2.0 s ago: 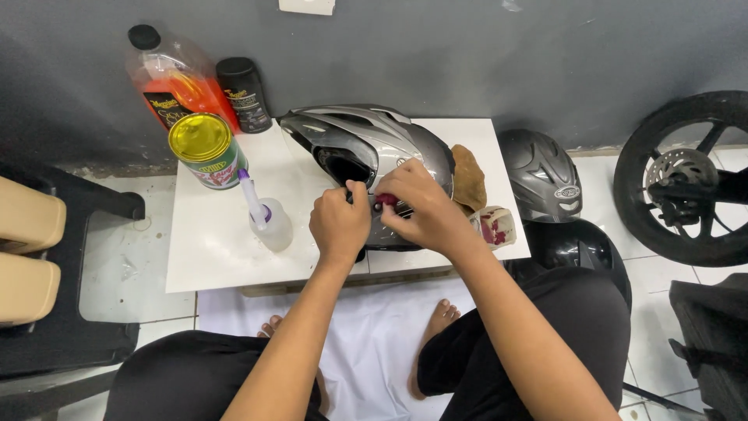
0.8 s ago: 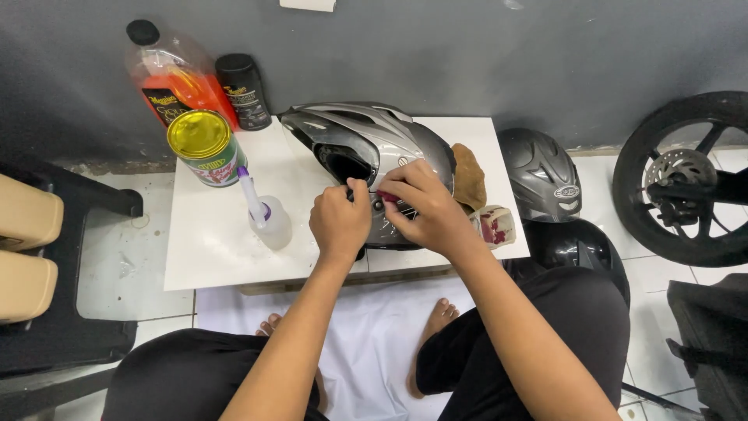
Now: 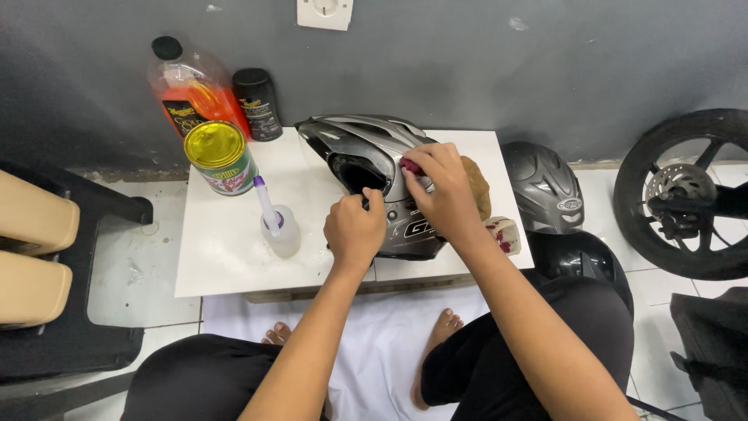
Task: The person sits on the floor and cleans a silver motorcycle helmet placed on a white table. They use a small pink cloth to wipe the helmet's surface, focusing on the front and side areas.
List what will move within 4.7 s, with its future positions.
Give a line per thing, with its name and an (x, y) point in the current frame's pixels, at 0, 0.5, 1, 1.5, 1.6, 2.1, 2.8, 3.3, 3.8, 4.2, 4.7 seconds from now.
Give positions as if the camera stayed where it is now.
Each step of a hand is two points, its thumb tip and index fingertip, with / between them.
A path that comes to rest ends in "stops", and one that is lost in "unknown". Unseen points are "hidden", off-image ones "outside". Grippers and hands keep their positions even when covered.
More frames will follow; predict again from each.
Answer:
small pink cloth: (411, 166) (404, 164) (404, 156) (412, 151) (407, 149) (426, 152) (442, 163) (424, 155) (412, 172) (408, 183) (407, 195)
right hand: (407, 169)/(402, 160) (396, 166)/(390, 159) (398, 159)/(391, 151) (400, 157)/(398, 147) (393, 155)/(392, 145) (413, 157)/(410, 149) (430, 169)/(427, 161) (414, 160)/(410, 154) (403, 175)/(397, 168) (400, 183)/(394, 181) (399, 192)/(395, 190)

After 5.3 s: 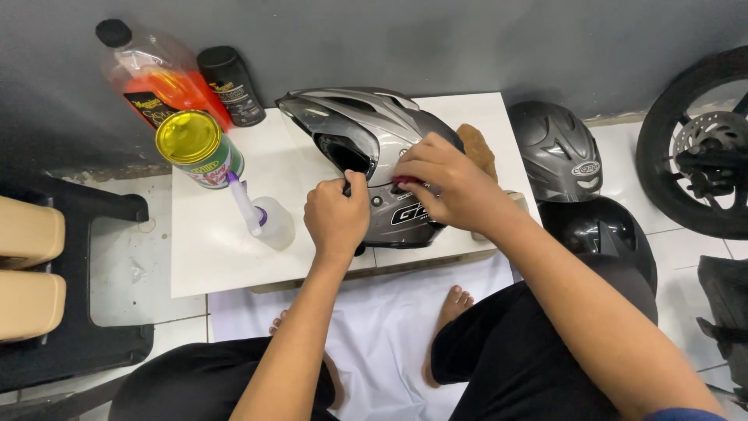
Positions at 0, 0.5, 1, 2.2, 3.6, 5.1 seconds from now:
small pink cloth: (406, 181) (437, 144) (430, 131) (437, 128) (434, 153) (420, 173)
right hand: (397, 185)/(390, 179) (426, 148)/(423, 141) (414, 133)/(412, 126) (421, 134)/(419, 124) (422, 155)/(420, 149) (407, 175)/(404, 171)

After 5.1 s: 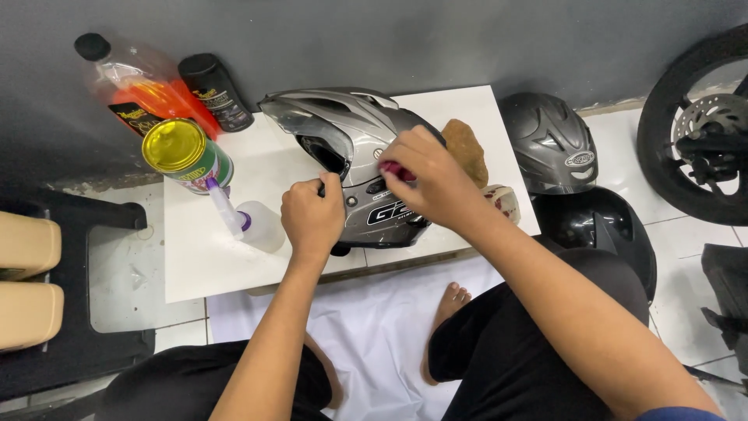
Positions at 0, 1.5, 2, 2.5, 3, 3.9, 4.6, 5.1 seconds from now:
small pink cloth: (395, 171) (426, 142) (416, 124) (428, 134) (430, 146) (407, 174) (394, 183) (390, 177)
right hand: (382, 173)/(378, 169) (409, 148)/(407, 141) (401, 132)/(400, 119) (417, 136)/(415, 128) (416, 149)/(413, 142) (393, 173)/(392, 171) (378, 184)/(372, 179) (377, 183)/(368, 181)

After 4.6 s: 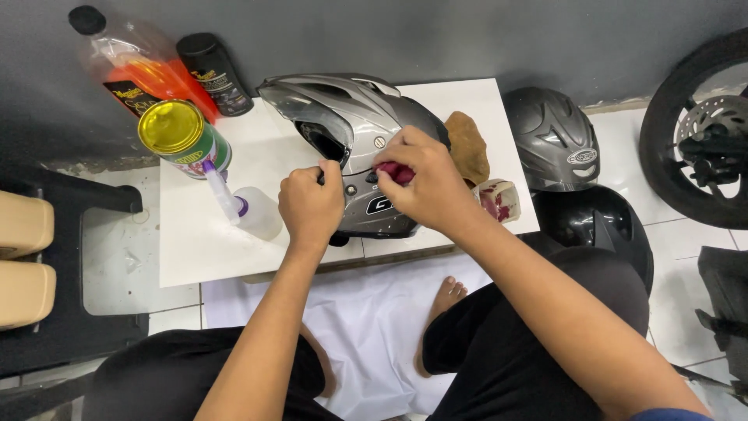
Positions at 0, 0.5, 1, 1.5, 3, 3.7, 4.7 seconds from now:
small pink cloth: (395, 172) (391, 166) (403, 159) (435, 151) (381, 213) (368, 206) (381, 213)
right hand: (379, 172)/(373, 167) (379, 172)/(369, 169) (387, 168)/(381, 161) (420, 160)/(422, 147) (371, 204)/(367, 203) (361, 197)/(354, 196) (371, 203)/(370, 206)

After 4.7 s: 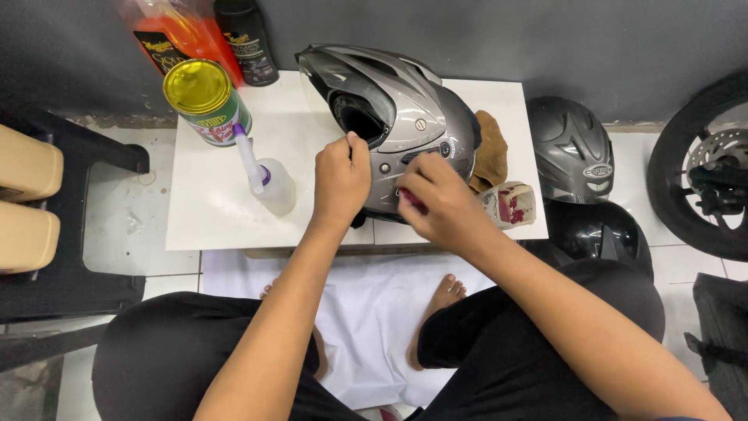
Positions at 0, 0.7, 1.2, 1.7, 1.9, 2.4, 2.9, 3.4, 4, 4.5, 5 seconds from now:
small pink cloth: (410, 199) (396, 209) (425, 189) (450, 178) (479, 156) (470, 144) (488, 127) (468, 143) (478, 136) (482, 134) (473, 150)
right hand: (400, 188)/(400, 191) (387, 205)/(387, 206) (416, 181)/(413, 180) (435, 172)/(436, 168) (467, 149)/(470, 143) (449, 139)/(450, 132) (470, 124)/(474, 115) (445, 137)/(449, 130) (460, 130)/(464, 125) (466, 129)/(469, 122) (455, 145)/(458, 139)

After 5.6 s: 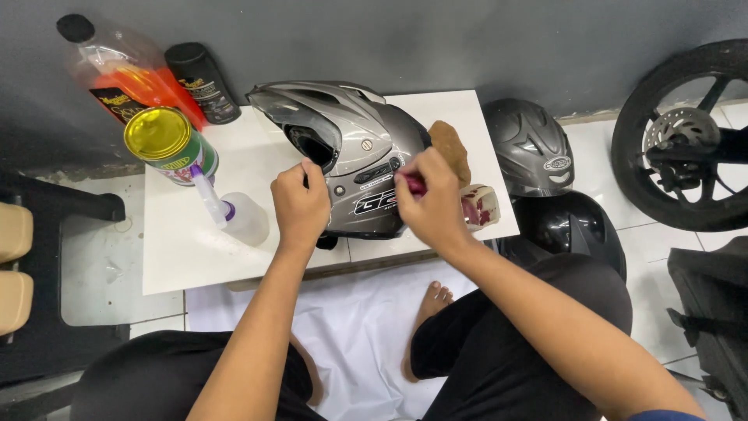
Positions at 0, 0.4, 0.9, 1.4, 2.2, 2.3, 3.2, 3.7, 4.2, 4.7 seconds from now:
small pink cloth: (414, 184) (400, 202) (422, 181) (428, 182) (415, 207) (419, 200) (421, 199) (400, 198) (386, 209) (370, 218)
right hand: (396, 178)/(399, 177) (384, 191)/(385, 193) (404, 173)/(407, 172) (411, 172)/(414, 172) (398, 193)/(401, 196) (404, 186)/(407, 189) (405, 186)/(408, 189) (381, 186)/(383, 186) (371, 193)/(369, 197) (353, 201)/(354, 208)

